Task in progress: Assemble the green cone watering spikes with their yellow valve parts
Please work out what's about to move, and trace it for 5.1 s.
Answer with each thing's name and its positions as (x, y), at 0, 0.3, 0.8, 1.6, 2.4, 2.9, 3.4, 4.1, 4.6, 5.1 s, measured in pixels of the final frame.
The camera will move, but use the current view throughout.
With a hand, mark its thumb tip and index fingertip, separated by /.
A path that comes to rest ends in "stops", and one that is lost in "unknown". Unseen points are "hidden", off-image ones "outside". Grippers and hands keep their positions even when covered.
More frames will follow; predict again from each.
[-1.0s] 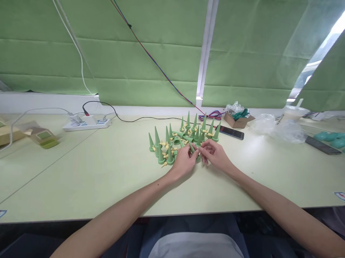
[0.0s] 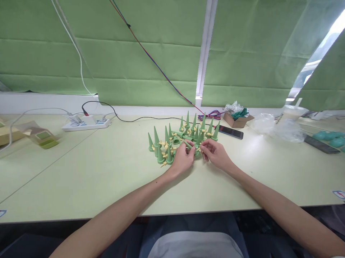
green cone watering spike: (194, 150) (194, 151) (195, 151) (198, 147) (197, 152) (197, 145) (198, 144) (199, 150) (198, 149) (196, 148)
left hand: (196, 147)/(194, 147) (197, 147)/(194, 148) (199, 149)/(198, 154) (196, 146)/(194, 146) (200, 147)/(195, 155) (199, 148)/(195, 153) (192, 138)/(196, 156) (197, 143)/(195, 160) (201, 147)/(197, 156) (201, 151)/(197, 153)

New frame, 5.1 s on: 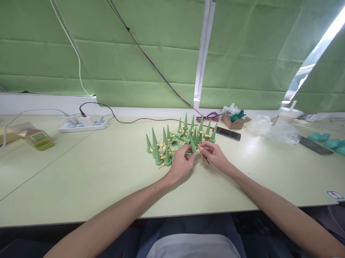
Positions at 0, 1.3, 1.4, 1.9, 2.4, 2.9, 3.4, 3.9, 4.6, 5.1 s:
left hand: (199, 152)/(195, 155) (196, 146)/(195, 159) (198, 147)/(196, 158) (198, 151)/(194, 153) (196, 150)/(196, 149) (195, 147)/(193, 145) (191, 141)/(191, 155) (195, 145)/(197, 153) (197, 149)/(199, 143) (193, 144)/(192, 156)
right hand: (198, 148)/(200, 151) (200, 146)/(202, 149) (201, 146)/(202, 149) (200, 146)/(203, 150) (200, 146)/(201, 150) (201, 145)/(202, 149) (198, 149)/(199, 152) (201, 146)/(201, 151) (202, 145)/(209, 154) (202, 145)/(204, 152)

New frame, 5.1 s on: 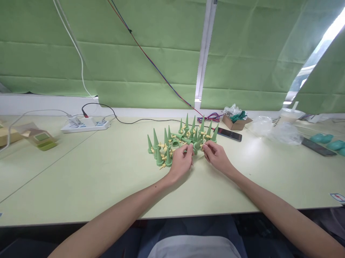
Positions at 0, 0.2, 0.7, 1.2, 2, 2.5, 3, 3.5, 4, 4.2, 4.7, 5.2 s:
green cone watering spike: (197, 147) (196, 150) (198, 153) (200, 155) (199, 146) (198, 152) (199, 149) (199, 146) (197, 149) (198, 152) (200, 155) (198, 147)
left hand: (194, 144)/(193, 156) (194, 143)/(195, 161) (199, 147)/(197, 160) (205, 153)/(197, 162) (195, 143)/(197, 154) (197, 145)/(198, 156) (202, 152)/(202, 148) (197, 149)/(197, 144) (197, 144)/(197, 162) (199, 147)/(198, 163) (204, 154)/(197, 157) (200, 150)/(195, 151)

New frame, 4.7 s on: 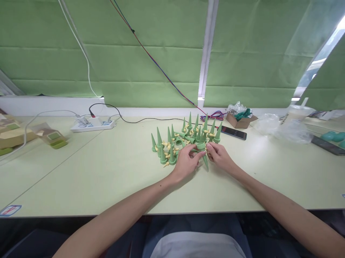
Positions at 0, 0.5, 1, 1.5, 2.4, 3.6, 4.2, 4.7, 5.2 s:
green cone watering spike: (203, 153) (201, 145) (200, 147) (204, 150) (201, 143) (205, 153) (203, 148) (200, 150) (200, 151)
left hand: (207, 152)/(200, 155) (203, 148)/(198, 149) (198, 139)/(202, 158) (204, 146)/(205, 156) (201, 147)/(198, 149) (208, 153)/(202, 156) (204, 153)/(203, 155) (202, 148)/(198, 155) (205, 147)/(201, 155)

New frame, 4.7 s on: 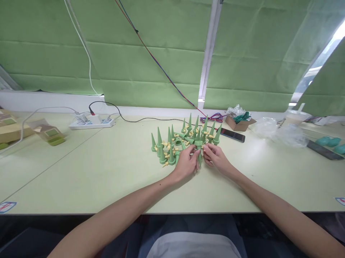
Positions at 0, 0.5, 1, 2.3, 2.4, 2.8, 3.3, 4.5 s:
green cone watering spike: (199, 151) (199, 151) (200, 154) (200, 154) (200, 154) (200, 156) (201, 158) (202, 159)
left hand: (202, 149)/(197, 156) (205, 149)/(201, 156) (205, 149)/(202, 157) (203, 148)/(201, 157) (203, 148)/(201, 156) (202, 149)/(202, 159) (203, 152)/(204, 160) (205, 152)/(205, 162)

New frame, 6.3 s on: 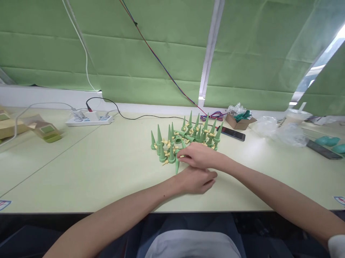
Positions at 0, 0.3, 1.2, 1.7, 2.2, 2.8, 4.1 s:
green cone watering spike: (178, 163) (174, 161) (160, 152) stops
left hand: (213, 180)/(207, 184) (216, 186)/(218, 180) (216, 186)/(219, 176) (214, 188)/(220, 181) (214, 185)/(219, 183) (201, 155)/(203, 156) (199, 149)/(199, 146)
right hand: (180, 159)/(183, 165) (176, 162)/(176, 168) (171, 161)/(170, 167) (172, 161)/(169, 166) (169, 162)/(170, 166) (206, 141)/(206, 142) (205, 145)/(205, 148)

